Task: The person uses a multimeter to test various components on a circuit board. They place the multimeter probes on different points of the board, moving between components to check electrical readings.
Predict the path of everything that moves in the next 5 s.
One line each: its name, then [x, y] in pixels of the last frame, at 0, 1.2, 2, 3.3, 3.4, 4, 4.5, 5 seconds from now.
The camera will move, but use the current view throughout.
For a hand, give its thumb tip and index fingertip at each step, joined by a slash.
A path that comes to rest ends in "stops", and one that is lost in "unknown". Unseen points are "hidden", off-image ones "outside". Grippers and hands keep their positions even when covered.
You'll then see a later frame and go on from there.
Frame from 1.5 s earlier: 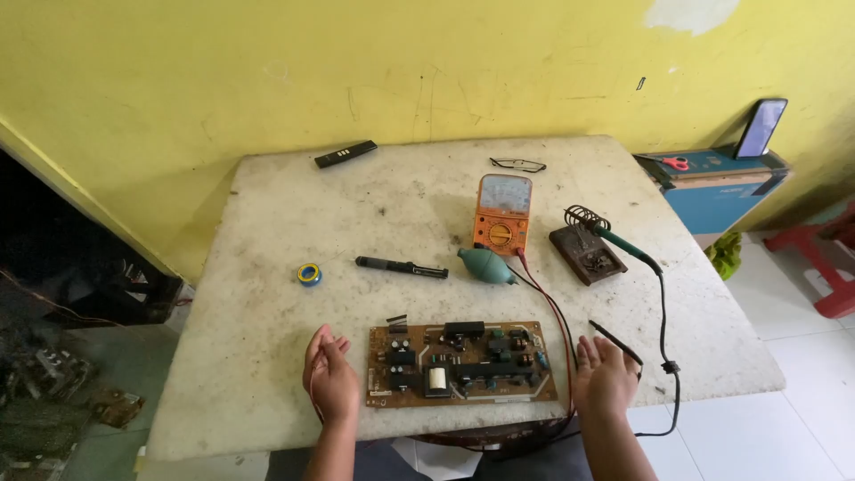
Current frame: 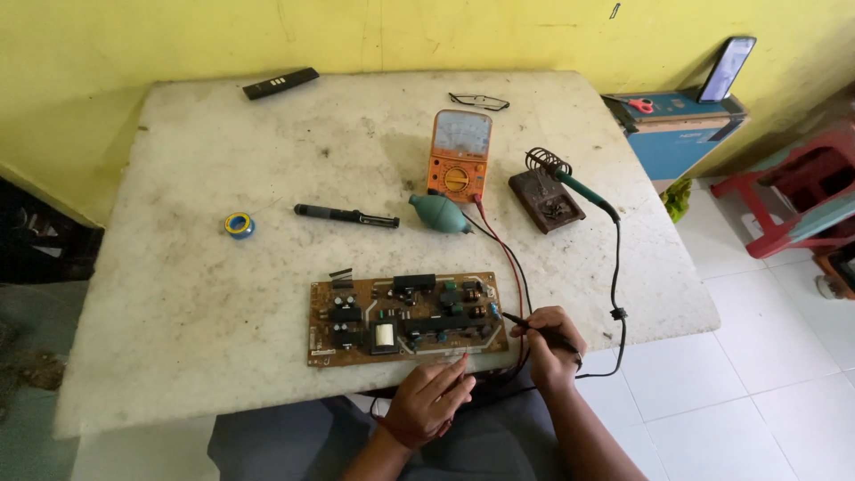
red multimeter probe: [450, 370] [419, 360] [424, 365] stops
black multimeter probe: [534, 329] [495, 343] [493, 276] [490, 356] stops
left hand: [473, 392]/[473, 379] [432, 372]/[429, 357] [438, 382]/[432, 368] [437, 366]/[434, 350] stops
right hand: [531, 329]/[531, 331] [496, 343]/[475, 336] [462, 316]/[455, 303] [481, 351]/[485, 357] [482, 351]/[485, 358] [477, 351]/[481, 359] [474, 350]/[477, 355] [473, 349]/[476, 354]

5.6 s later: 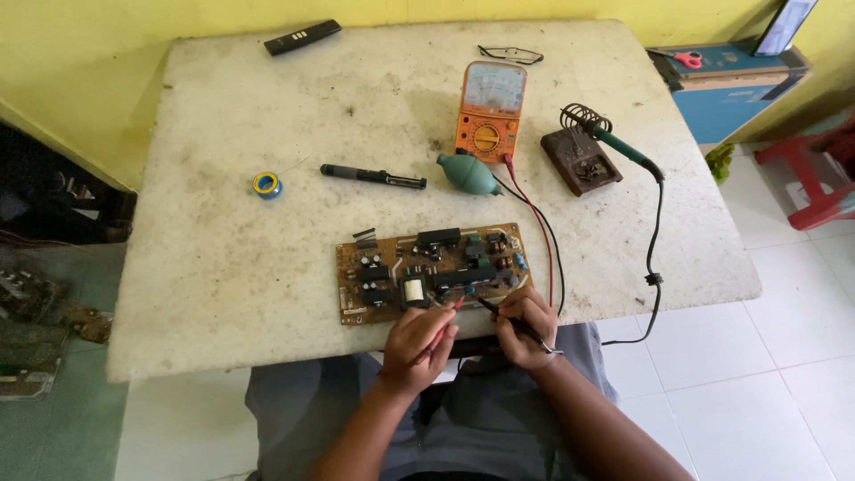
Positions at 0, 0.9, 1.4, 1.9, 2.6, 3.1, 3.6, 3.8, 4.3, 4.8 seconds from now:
red multimeter probe: [444, 325] [378, 279] [374, 282] [379, 279] [378, 281] [377, 282] [378, 281] [378, 281] [368, 273] [370, 272]
black multimeter probe: [513, 319] [511, 319] [509, 319] [457, 270] [444, 274] stops
left hand: [455, 328]/[457, 314] [394, 264]/[397, 262] [394, 265]/[396, 263] [395, 267]/[398, 262] [396, 266]/[398, 262] [396, 264]/[398, 261] [397, 266]/[399, 262] [398, 267]/[398, 263] [382, 257]/[378, 253] [387, 257]/[383, 251]
right hand: [499, 314]/[503, 317] [497, 311]/[499, 315] [497, 311]/[500, 315] [447, 270]/[447, 265] [428, 270]/[429, 268] stops

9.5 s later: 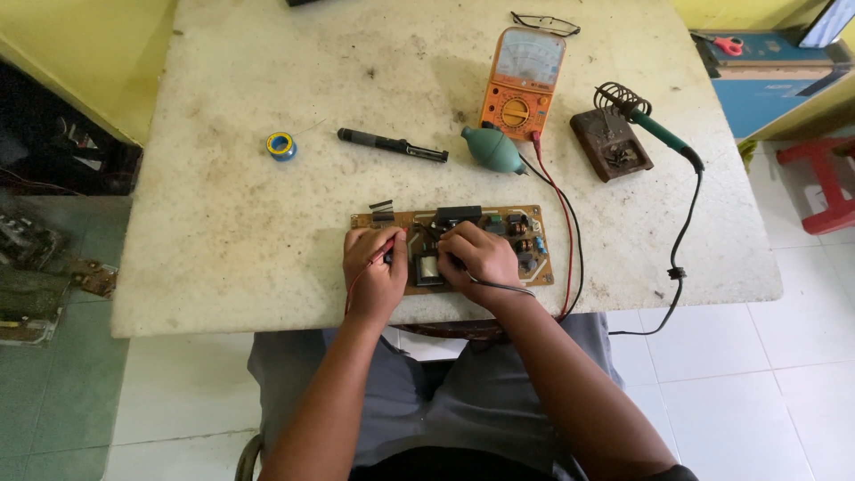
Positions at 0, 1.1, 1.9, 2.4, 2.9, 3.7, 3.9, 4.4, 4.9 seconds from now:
red multimeter probe: [382, 247] [385, 249] [397, 254] stops
black multimeter probe: [457, 261] [455, 256] [455, 256] [460, 255] [486, 247] stops
left hand: [403, 233]/[403, 233] [403, 234]/[404, 236] [418, 241]/[415, 238] stops
right hand: [440, 249]/[443, 255] [437, 249]/[443, 250] [436, 247]/[441, 251] [443, 245]/[447, 249] [473, 240]/[474, 242] stops

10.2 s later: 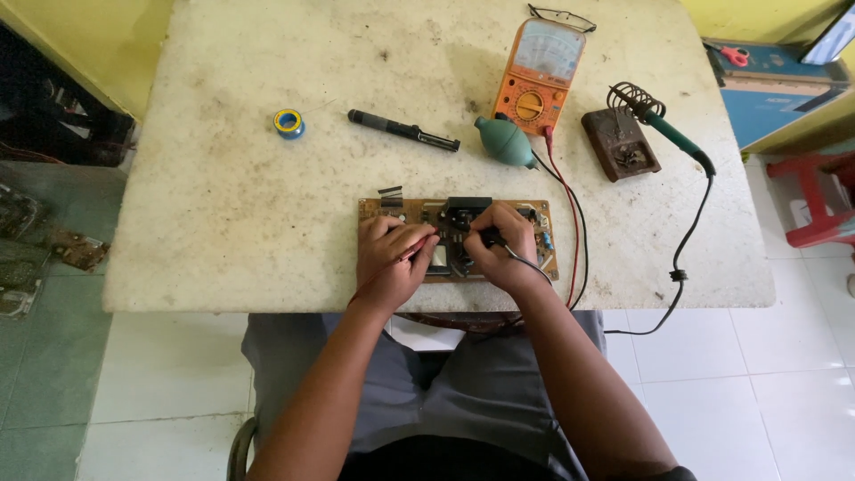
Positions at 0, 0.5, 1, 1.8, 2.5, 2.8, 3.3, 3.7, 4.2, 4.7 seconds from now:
black multimeter probe: [490, 235] [489, 235] [488, 236] [526, 228] [515, 226] stops
right hand: [475, 230]/[473, 230] [475, 230]/[474, 229] [474, 231]/[474, 231] [504, 226]/[509, 228] [502, 224]/[503, 223] [499, 225]/[499, 225] stops

